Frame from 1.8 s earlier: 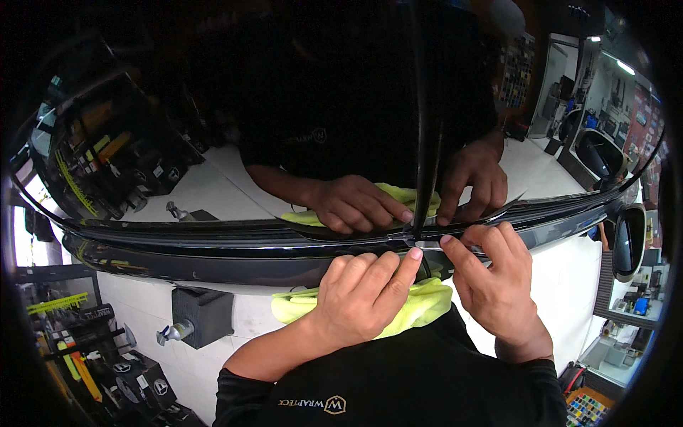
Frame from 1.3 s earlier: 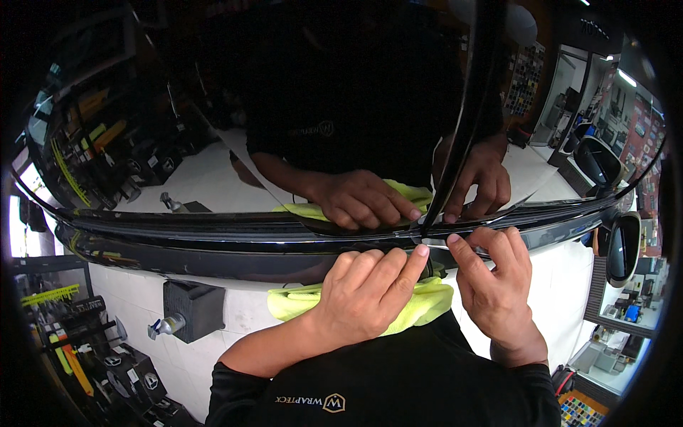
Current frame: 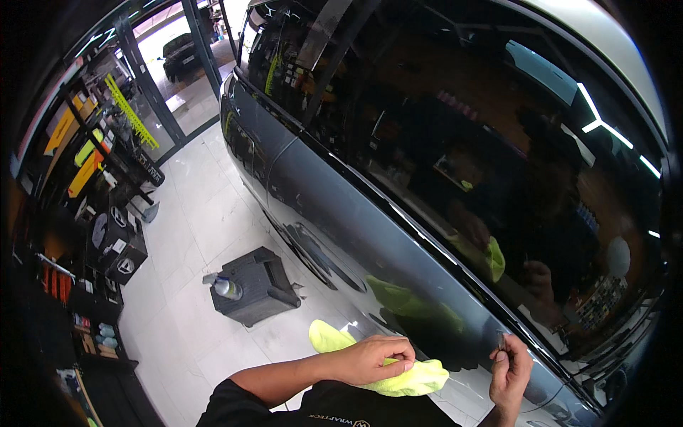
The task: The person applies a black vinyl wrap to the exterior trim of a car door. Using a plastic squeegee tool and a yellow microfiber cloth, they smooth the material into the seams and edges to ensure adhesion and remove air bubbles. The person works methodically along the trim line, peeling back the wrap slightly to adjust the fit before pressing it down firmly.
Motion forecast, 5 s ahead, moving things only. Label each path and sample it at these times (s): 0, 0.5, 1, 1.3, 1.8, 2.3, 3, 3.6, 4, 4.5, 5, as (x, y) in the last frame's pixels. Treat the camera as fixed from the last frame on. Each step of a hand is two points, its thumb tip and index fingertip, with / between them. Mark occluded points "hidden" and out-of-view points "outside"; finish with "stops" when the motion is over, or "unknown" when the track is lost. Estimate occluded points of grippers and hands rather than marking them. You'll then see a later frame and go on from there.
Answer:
slim silver utility knife: (502, 343) (450, 270) (464, 364) (513, 420) (556, 402) (564, 380) (570, 374) stops
left hand: (410, 368)/(408, 364) (362, 328)/(363, 327) (372, 366)/(380, 363) (416, 393)/(422, 390) (481, 410)/(487, 406) (517, 404)/(527, 399) (519, 410)/(530, 402) (516, 412)/(529, 405) stops
right hand: (501, 351)/(504, 337) (444, 290)/(442, 263) (453, 377)/(470, 362) (505, 422)/(520, 413) (547, 413)/(561, 401) (560, 395)/(573, 379) (571, 385)/(579, 372) stops

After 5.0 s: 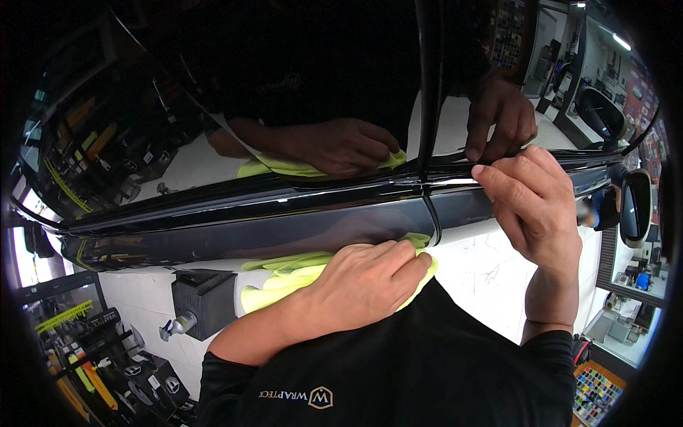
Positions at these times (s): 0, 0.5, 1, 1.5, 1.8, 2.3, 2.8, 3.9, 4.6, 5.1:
slim silver utility knife: (464, 183) (464, 181) (472, 180) (477, 180) (479, 179) (485, 185) (465, 189) (460, 179) (454, 183) (452, 186)
left hand: (414, 277)/(423, 262) (416, 277)/(426, 261) (418, 276)/(427, 260) (415, 278)/(427, 262) (415, 278)/(427, 263) (404, 271)/(420, 251) (374, 215)/(395, 182) (369, 200)/(390, 178) (380, 212)/(404, 181) (381, 213)/(402, 184)
right hand: (493, 194)/(478, 173) (498, 198)/(482, 171) (498, 194)/(488, 170) (500, 192)/(494, 170) (502, 189)/(495, 170) (497, 193)/(500, 171) (489, 201)/(483, 176) (487, 192)/(483, 169) (483, 195)/(482, 174) (478, 202)/(480, 184)

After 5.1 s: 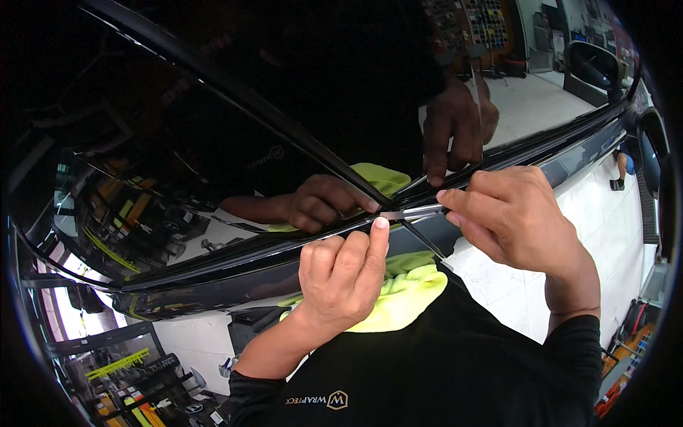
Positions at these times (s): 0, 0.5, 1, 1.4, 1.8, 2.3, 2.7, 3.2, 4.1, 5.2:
slim silver utility knife: (425, 211) (433, 208) (426, 208) (423, 209) (422, 208) (418, 210) (417, 211) (409, 216) (415, 211) (470, 216)
left hand: (371, 246)/(379, 221) (352, 243)/(362, 226) (364, 242)/(370, 223) (364, 240)/(370, 223) (361, 239)/(369, 222) (369, 243)/(379, 220) (367, 244)/(379, 221) (359, 248)/(365, 229) (359, 246)/(369, 214) (343, 230)/(350, 211)
right hand: (455, 219)/(452, 202) (466, 212)/(461, 198) (456, 217)/(445, 196) (456, 218)/(444, 197) (456, 219)/(443, 195) (452, 215)/(450, 203) (445, 215)/(447, 205) (446, 219)/(447, 208) (453, 223)/(441, 203) (488, 219)/(488, 205)

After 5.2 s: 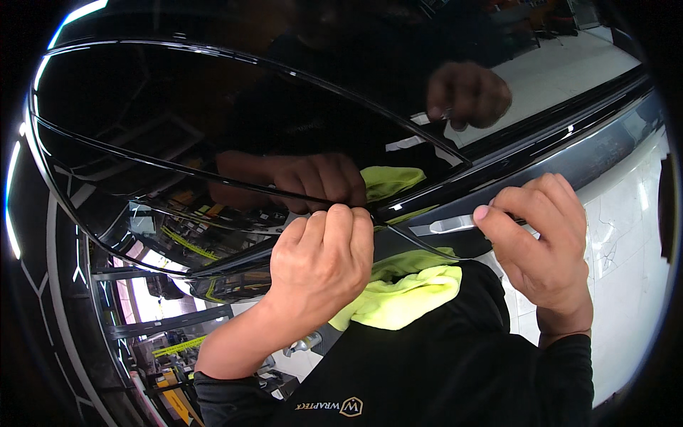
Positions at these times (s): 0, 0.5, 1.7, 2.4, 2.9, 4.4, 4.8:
slim silver utility knife: (459, 223) (408, 223) (419, 221) (424, 218) (418, 218) (406, 216) (402, 215)
left hand: (345, 233)/(348, 216) (352, 245)/(353, 224) (389, 259)/(391, 231) (387, 256)/(386, 231) (378, 250)/(382, 221) (364, 233)/(365, 215) (363, 231)/(367, 214)
right hand: (486, 225)/(477, 213) (440, 228)/(426, 215) (448, 232)/(430, 217) (457, 233)/(438, 206) (452, 235)/(433, 213) (445, 229)/(423, 210) (438, 226)/(418, 208)

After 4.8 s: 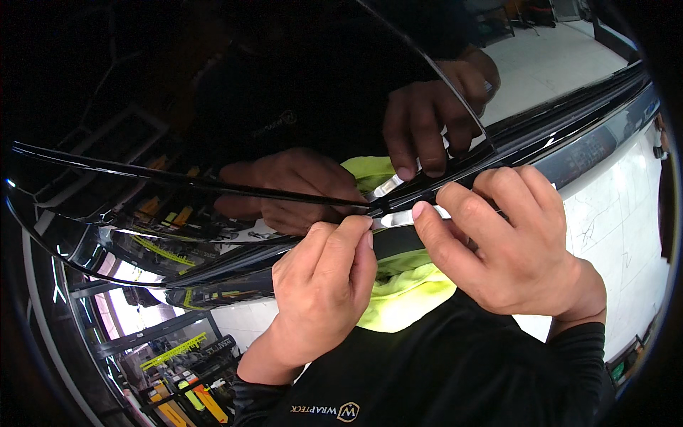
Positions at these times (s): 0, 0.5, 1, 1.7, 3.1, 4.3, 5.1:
slim silver utility knife: (406, 218) (403, 218) (398, 216) (389, 223) (344, 318) (334, 330) (325, 330)
left hand: (359, 236)/(365, 219) (357, 237)/(365, 221) (358, 235)/(360, 220) (352, 240)/(351, 230) (253, 283)/(233, 283) (127, 380)/(127, 380) (178, 296)/(184, 295)
right hand: (445, 228)/(425, 210) (443, 224)/(417, 208) (436, 221)/(415, 205) (435, 236)/(405, 215) (355, 316)/(339, 310) (338, 330)/(336, 321) (329, 332)/(326, 323)

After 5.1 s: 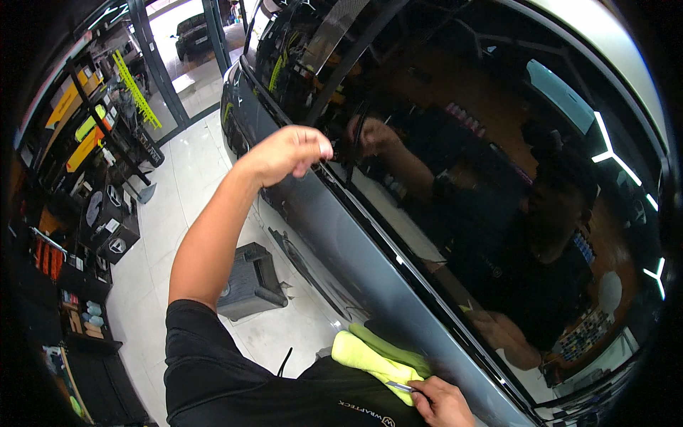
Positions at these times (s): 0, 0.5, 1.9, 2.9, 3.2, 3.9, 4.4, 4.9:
slim silver utility knife: (402, 386) (401, 385) (389, 374) (384, 238) (354, 192) (344, 190) (342, 190) (359, 204)
left hand: (329, 149)/(327, 158) (316, 75)/(325, 77) (333, 234)/(348, 208) (332, 244)/(343, 235) (336, 249)/(344, 236) (339, 245)/(344, 234) stops
right hand: (415, 394)/(412, 384) (414, 391)/(411, 383) (378, 381)/(382, 374) (374, 251)/(384, 244) (361, 229)/(358, 195) (354, 220)/(345, 185) (358, 213)/(343, 187) (371, 239)/(358, 201)

